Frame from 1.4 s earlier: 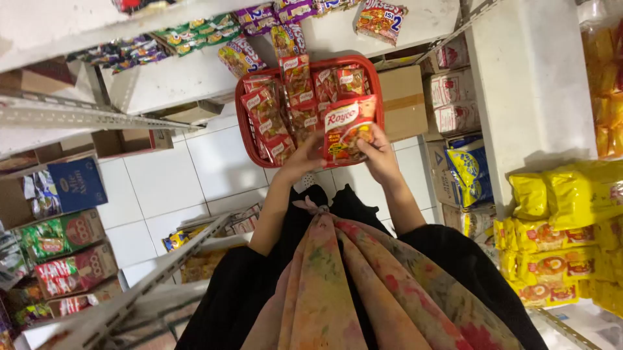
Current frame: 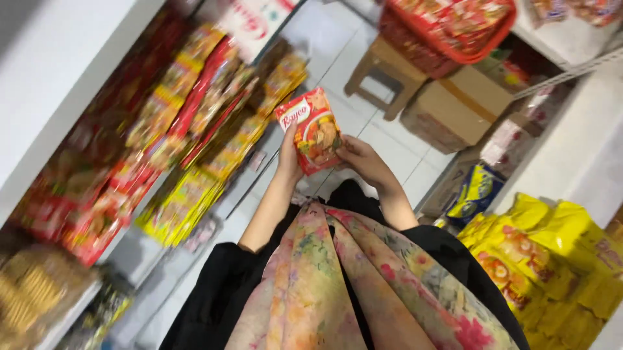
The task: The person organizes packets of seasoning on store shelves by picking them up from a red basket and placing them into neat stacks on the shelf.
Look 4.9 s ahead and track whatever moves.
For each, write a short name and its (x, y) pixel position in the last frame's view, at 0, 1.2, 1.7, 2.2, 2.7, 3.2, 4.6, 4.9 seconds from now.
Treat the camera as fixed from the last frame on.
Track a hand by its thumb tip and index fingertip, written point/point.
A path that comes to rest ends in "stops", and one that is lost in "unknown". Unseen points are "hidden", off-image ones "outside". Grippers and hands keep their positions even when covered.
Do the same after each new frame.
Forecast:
red Royco seasoning pouch: (311, 131) (63, 236) (56, 234) (59, 223) hidden hidden hidden hidden
left hand: (294, 121)/(313, 114) (91, 200)/(59, 196) (82, 199)/(64, 193) (151, 199)/(118, 192) (319, 143)/(323, 119) (414, 117)/(423, 105) outside outside
right hand: (339, 150)/(332, 139) (165, 220)/(160, 205) (202, 211)/(199, 197) (237, 191)/(232, 181) (362, 110)/(360, 97) (434, 133)/(435, 124) (436, 14)/(429, 23) outside

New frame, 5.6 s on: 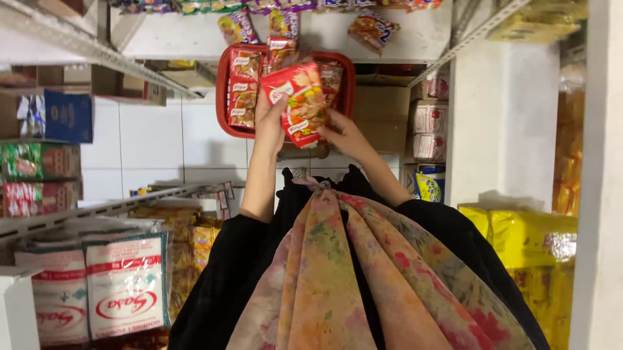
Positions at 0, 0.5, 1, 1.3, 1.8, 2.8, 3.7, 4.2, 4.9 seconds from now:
folded strip of red Royco sachets: (296, 103) (394, 114) (450, 132) (472, 153) (386, 98) outside outside outside outside
left hand: (284, 98)/(277, 77) (389, 111)/(382, 77) (415, 125)/(433, 124) (441, 131)/(461, 123) (357, 94)/(398, 63) outside outside outside outside
right hand: (320, 129)/(319, 109) (411, 130)/(406, 113) (476, 133)/(516, 122) (456, 134)/(497, 106) (383, 185)/(386, 159) outside outside outside outside

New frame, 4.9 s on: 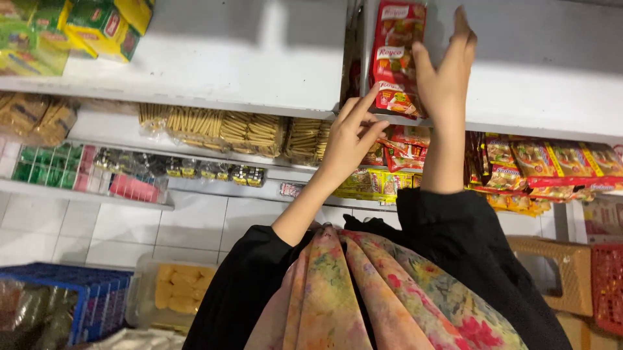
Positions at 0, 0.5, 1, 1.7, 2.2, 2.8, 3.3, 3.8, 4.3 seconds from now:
left hand: (386, 125)/(380, 83) (382, 130)/(384, 107) (401, 140)/(409, 124) (568, 296)/(583, 296) outside outside outside outside outside
right hand: (421, 42)/(456, 6) (403, 103)/(409, 92) (440, 143)/(450, 120) outside outside outside outside outside outside

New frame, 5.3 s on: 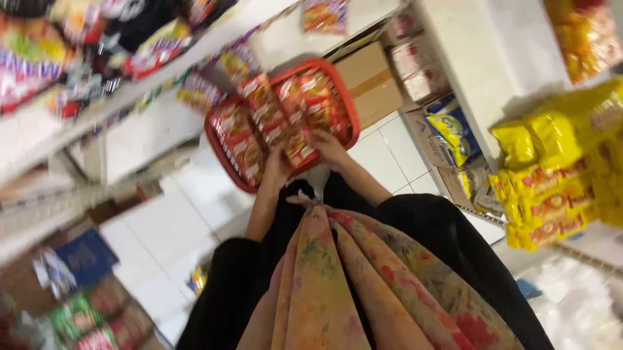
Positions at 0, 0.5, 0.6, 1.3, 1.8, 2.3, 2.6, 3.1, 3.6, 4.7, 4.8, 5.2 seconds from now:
folded strip of red Royco sachets: (287, 134) (339, 138) (346, 144) (367, 152) (445, 187) (488, 192) (440, 237) outside outside outside outside outside
left hand: (284, 140)/(290, 131) (308, 128)/(348, 114) (325, 134)/(361, 119) (337, 134)/(371, 128) (427, 168)/(440, 167) (435, 230)/(429, 208) (383, 275)/(372, 248) outside outside outside outside outside
right hand: (310, 142)/(306, 134) (355, 173)/(352, 159) (362, 178)/(362, 162) (345, 216)/(361, 180) (487, 178)/(472, 158) (528, 161)/(524, 147) (491, 198)/(489, 183) outside/(398, 345) outside outside outside outside

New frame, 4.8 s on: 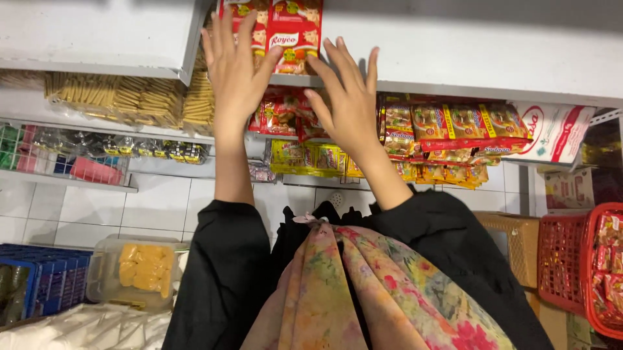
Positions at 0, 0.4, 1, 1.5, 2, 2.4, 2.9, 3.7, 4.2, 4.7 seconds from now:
left hand: (276, 49)/(251, 15) (296, 56)/(278, 22) outside outside outside outside (584, 234)/(601, 219) outside outside outside
right hand: (309, 91)/(314, 60) (374, 174)/(378, 158) (499, 248)/(519, 240) outside outside outside (593, 255)/(581, 255) outside outside outside

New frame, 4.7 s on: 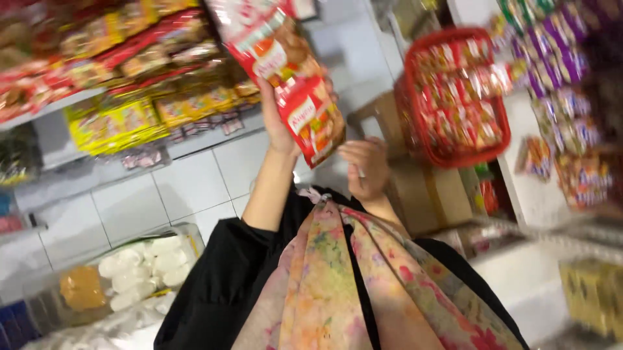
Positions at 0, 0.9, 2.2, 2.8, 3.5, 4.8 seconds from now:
folded strip of red Royco sachets: (290, 86) (68, 190) outside outside outside hidden
left hand: (259, 81)/(313, 70) (48, 198)/(84, 179) outside outside outside (271, 179)/(287, 165)
right hand: (345, 161)/(340, 151) (86, 198)/(78, 177) outside outside outside (290, 189)/(294, 179)

